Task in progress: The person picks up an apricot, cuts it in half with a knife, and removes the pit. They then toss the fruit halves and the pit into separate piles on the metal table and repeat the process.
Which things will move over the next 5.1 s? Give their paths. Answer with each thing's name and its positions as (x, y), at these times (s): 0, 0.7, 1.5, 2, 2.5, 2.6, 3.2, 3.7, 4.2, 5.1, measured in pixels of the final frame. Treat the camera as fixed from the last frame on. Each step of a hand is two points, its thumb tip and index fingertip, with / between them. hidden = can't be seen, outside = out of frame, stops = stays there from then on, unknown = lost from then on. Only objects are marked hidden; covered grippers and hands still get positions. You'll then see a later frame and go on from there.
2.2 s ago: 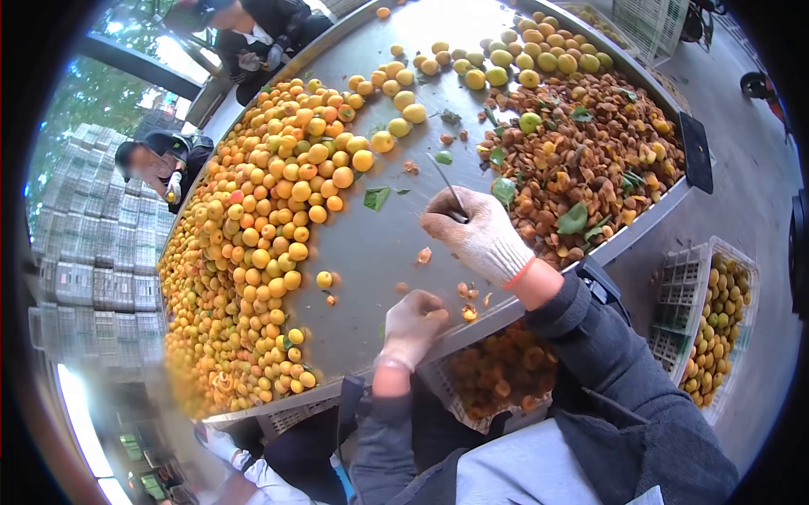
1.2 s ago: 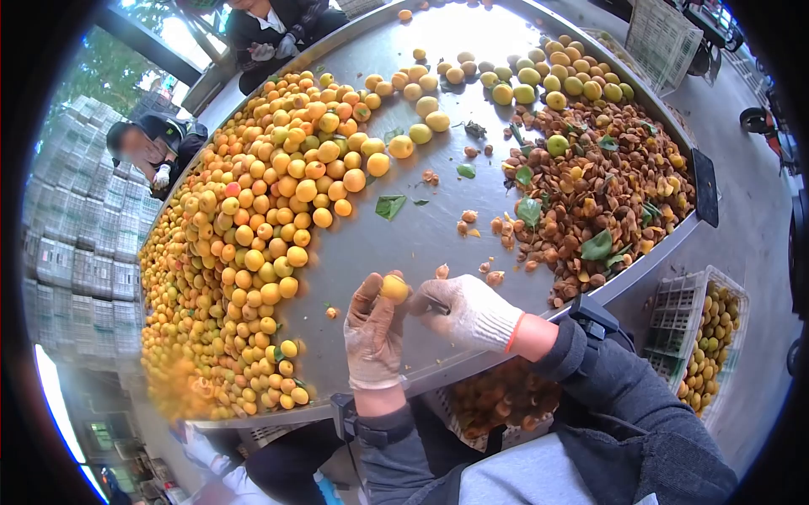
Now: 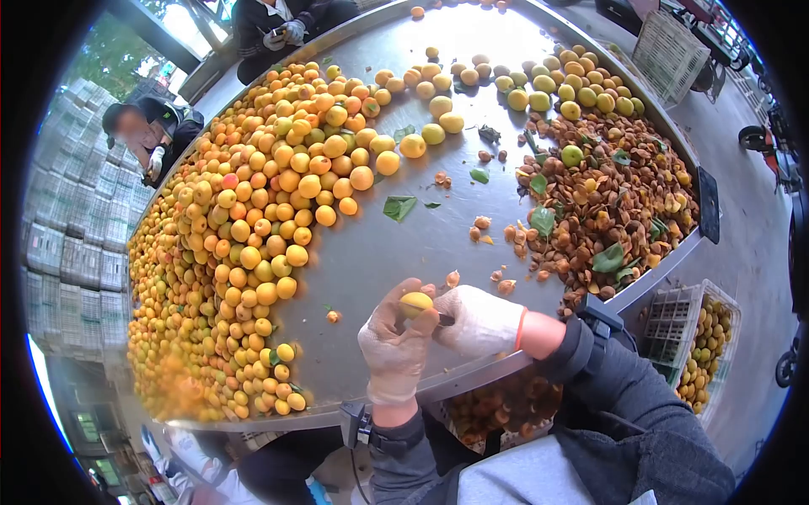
curved knife with red handle: (442, 318) (467, 284) (534, 238) (507, 231) (539, 226) (542, 223) (529, 219) (495, 260) (449, 312) (430, 322)
small yellow apricot: (416, 304) (439, 294) (448, 299) (452, 295) (396, 297) (416, 301) (520, 411) hidden hidden hidden
small yellow apricot with leaf: (286, 352) (286, 352) (286, 352) (286, 352) (286, 352) (286, 352) (286, 352) (328, 321) (394, 302) (396, 309)
left hand: (440, 311)/(417, 283) (442, 299)/(425, 270) (427, 294)/(441, 277) (437, 289)/(452, 274) (416, 293)/(394, 270) (433, 294)/(413, 274) (456, 385)/(432, 351) (337, 330)/(324, 305) (386, 317)/(385, 280) (401, 319)/(393, 284)
right hand: (439, 330)/(427, 326) (440, 296)/(440, 281) (497, 227)/(492, 206) (487, 206)/(483, 192) (526, 193)/(523, 178) (531, 190)/(528, 176) (518, 185)/(511, 169) (473, 225)/(463, 215) (441, 327)/(424, 318) (429, 336)/(416, 328)

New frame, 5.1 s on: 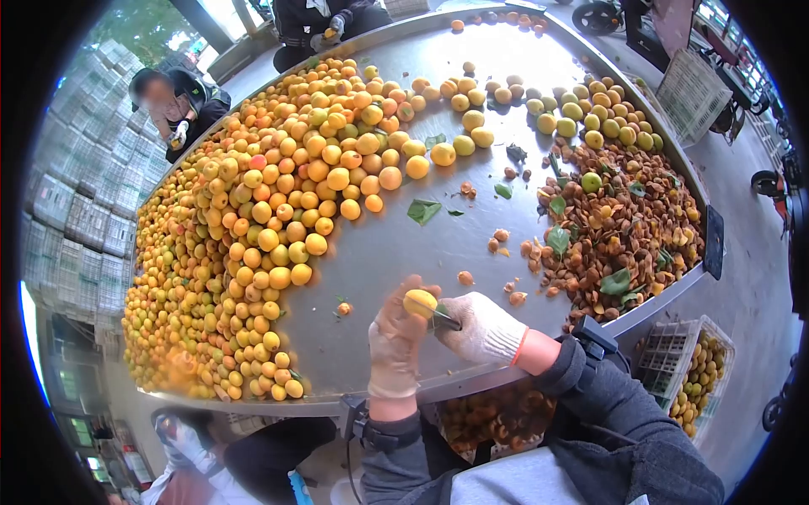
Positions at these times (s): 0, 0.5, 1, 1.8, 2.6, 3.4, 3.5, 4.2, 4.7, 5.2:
curved knife with red handle: (446, 321) (454, 329) (479, 287) (505, 264) (563, 263) (480, 278) (463, 288) (532, 244) (571, 223) (519, 131)
small yellow apricot with leaf: (420, 303) (419, 313) (456, 297) (426, 293) (484, 309) (459, 290) (455, 293) (478, 312) hidden hidden
left hand: (424, 312)/(418, 280) (434, 328)/(423, 289) (455, 310)/(446, 284) (418, 297)/(409, 278) (478, 308)/(473, 289) (448, 295)/(449, 273) (451, 298)/(447, 278) (482, 318)/(466, 302) (521, 376)/(511, 327) (466, 306)/(457, 285)
right hand: (444, 334)/(432, 326) (455, 355)/(438, 359) (453, 304)/(454, 286) (473, 276)/(470, 257) (519, 258)/(513, 244) (472, 292)/(468, 274) (465, 304)/(463, 286) (515, 242)/(516, 226) (548, 204)/(535, 200) (512, 137)/(507, 126)

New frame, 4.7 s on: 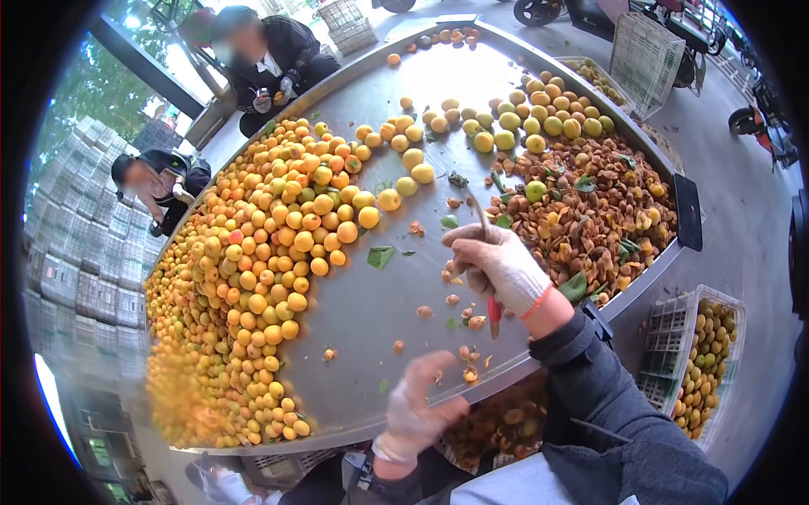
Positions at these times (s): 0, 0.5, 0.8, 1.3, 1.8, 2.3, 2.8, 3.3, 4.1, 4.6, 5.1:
curved knife with red handle: (489, 252) (447, 163) (422, 148) (379, 297) (449, 320) (428, 355) (416, 359) stops
large yellow-green apricot: hidden hidden hidden (355, 326) (367, 330) (373, 347) (376, 345) (379, 353) stops
large yellow apricot: hidden hidden hidden (371, 305) (401, 379) stops
bunch of loose apricots: (397, 193) (397, 193) (407, 192) (343, 297) (352, 302) stops
left hand: (466, 399)/(448, 357) (419, 340)/(411, 322) (416, 344)/(408, 325) (371, 338)/(349, 316) (367, 347)/(352, 310) (358, 363)/(356, 324) (377, 357)/(349, 322) (384, 365)/(373, 332) (387, 363)/(376, 334) (399, 364)/(379, 334) (401, 363)/(376, 335)
right hand: (459, 241)/(450, 239) (440, 172)/(436, 160) (431, 153)/(433, 150) (401, 291)/(383, 294) (433, 343)/(426, 328) (422, 369)/(415, 364) (409, 369)/(403, 359) (419, 362)/(404, 349) (408, 365)/(400, 362) (418, 362)/(409, 354) (420, 366)/(406, 355)

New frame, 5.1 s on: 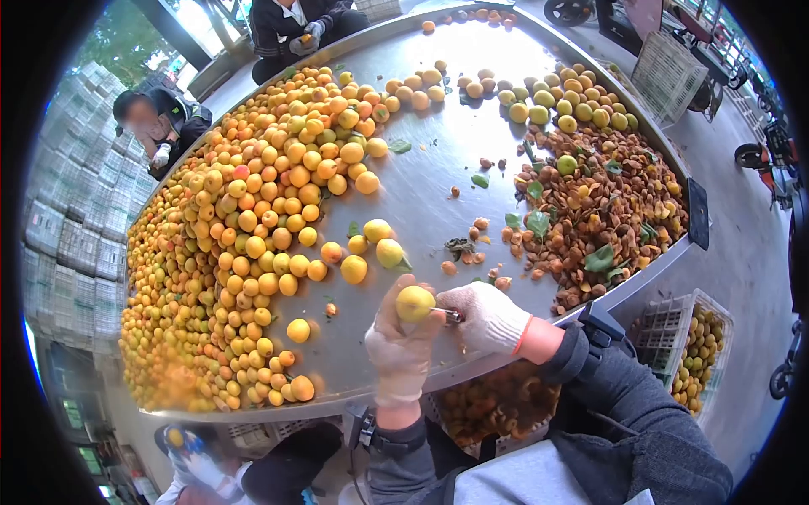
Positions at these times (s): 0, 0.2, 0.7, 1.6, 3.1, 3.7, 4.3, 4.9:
curved knife with red handle: (449, 314) (450, 308) (449, 319) (447, 319) (466, 263) (547, 223) (501, 233) (516, 218)
large yellow-green apricot: (415, 303) (420, 302) (414, 306) (421, 306) hidden (442, 307) (462, 311) (451, 298)
left hand: (443, 309)/(411, 279) (446, 309)/(408, 274) (445, 312)/(408, 279) (443, 312)/(411, 279) (467, 292)/(447, 266) (413, 290)/(444, 279) (448, 284)/(454, 277) (429, 280)/(432, 263)
right hand: (452, 321)/(437, 307) (451, 323)/(439, 322) (447, 326)/(439, 329) (442, 333)/(439, 345) (441, 280)/(441, 270) (495, 250)/(482, 238) (468, 235)/(459, 226) (475, 228)/(472, 215)

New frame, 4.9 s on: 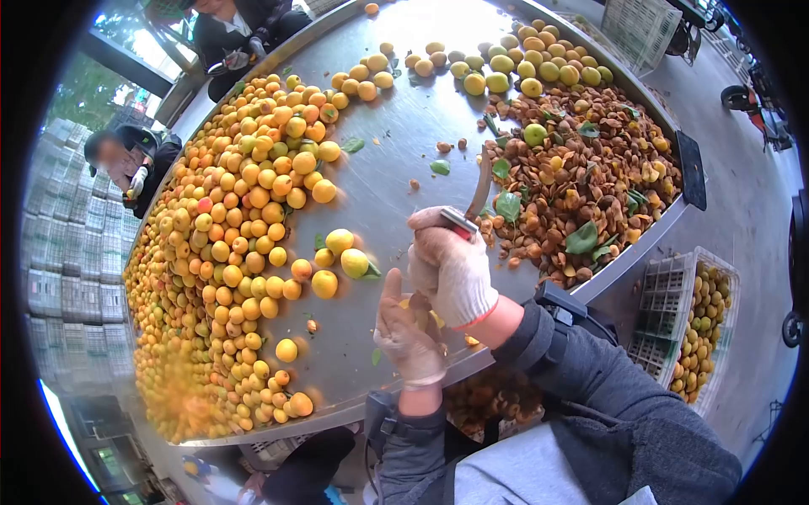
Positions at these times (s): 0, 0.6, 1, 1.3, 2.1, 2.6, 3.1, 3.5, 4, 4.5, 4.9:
curved knife with red handle: (465, 220) (421, 246) (387, 331) (432, 269) (449, 314) (422, 326) stops
large yellow-green apricot: (415, 309) (378, 316) (381, 336) (384, 355) hidden hidden hidden hidden hidden hidden hidden
large yellow apricot: (431, 317) (431, 317) (431, 317) (431, 317) (396, 313) (374, 318) (378, 322) (381, 324) (377, 324) (375, 324) (381, 327)
left hand: (385, 297)/(392, 273) (340, 318)/(368, 281) (359, 310)/(373, 287) (356, 346)/(379, 324) (377, 327)/(364, 291) (356, 334)/(362, 298) (387, 337)/(372, 297) (398, 341)/(374, 300) (412, 331)/(366, 300) (395, 333)/(363, 298) (407, 329)/(368, 302)
right hand: (420, 239)/(413, 226) (394, 265)/(383, 254) (392, 335)/(390, 323) (417, 288)/(428, 266) (439, 340)/(432, 335) (415, 340)/(408, 329) (405, 338)/(408, 324) (411, 334)/(401, 319) (415, 333)/(406, 331) (408, 335)/(400, 326) (419, 336)/(412, 333)

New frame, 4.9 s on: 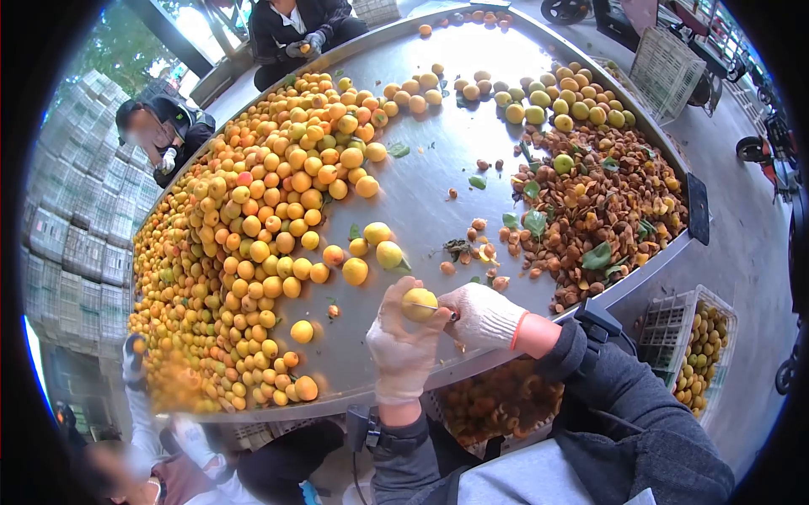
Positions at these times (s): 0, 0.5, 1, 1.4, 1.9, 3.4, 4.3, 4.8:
curved knife with red handle: (447, 313) (452, 312) (452, 313) (449, 312) (449, 318) (484, 226) (426, 302) (523, 205)
large yellow apricot: (420, 304) (418, 300) (422, 303) (419, 303) (420, 307) (455, 327) (453, 302) (452, 290)
left hand: (446, 307)/(411, 281) (446, 308)/(408, 275) (447, 306)/(415, 278) (447, 313)/(420, 282) (446, 308)/(411, 277) (438, 287)/(456, 296) (392, 284)/(403, 277) (447, 286)/(444, 286)
right hand: (448, 323)/(441, 321) (450, 320)/(444, 321) (452, 320)/(445, 318) (448, 317)/(442, 311) (443, 314)/(442, 311) (448, 253)/(441, 242) (427, 312)/(422, 297) (498, 216)/(501, 198)

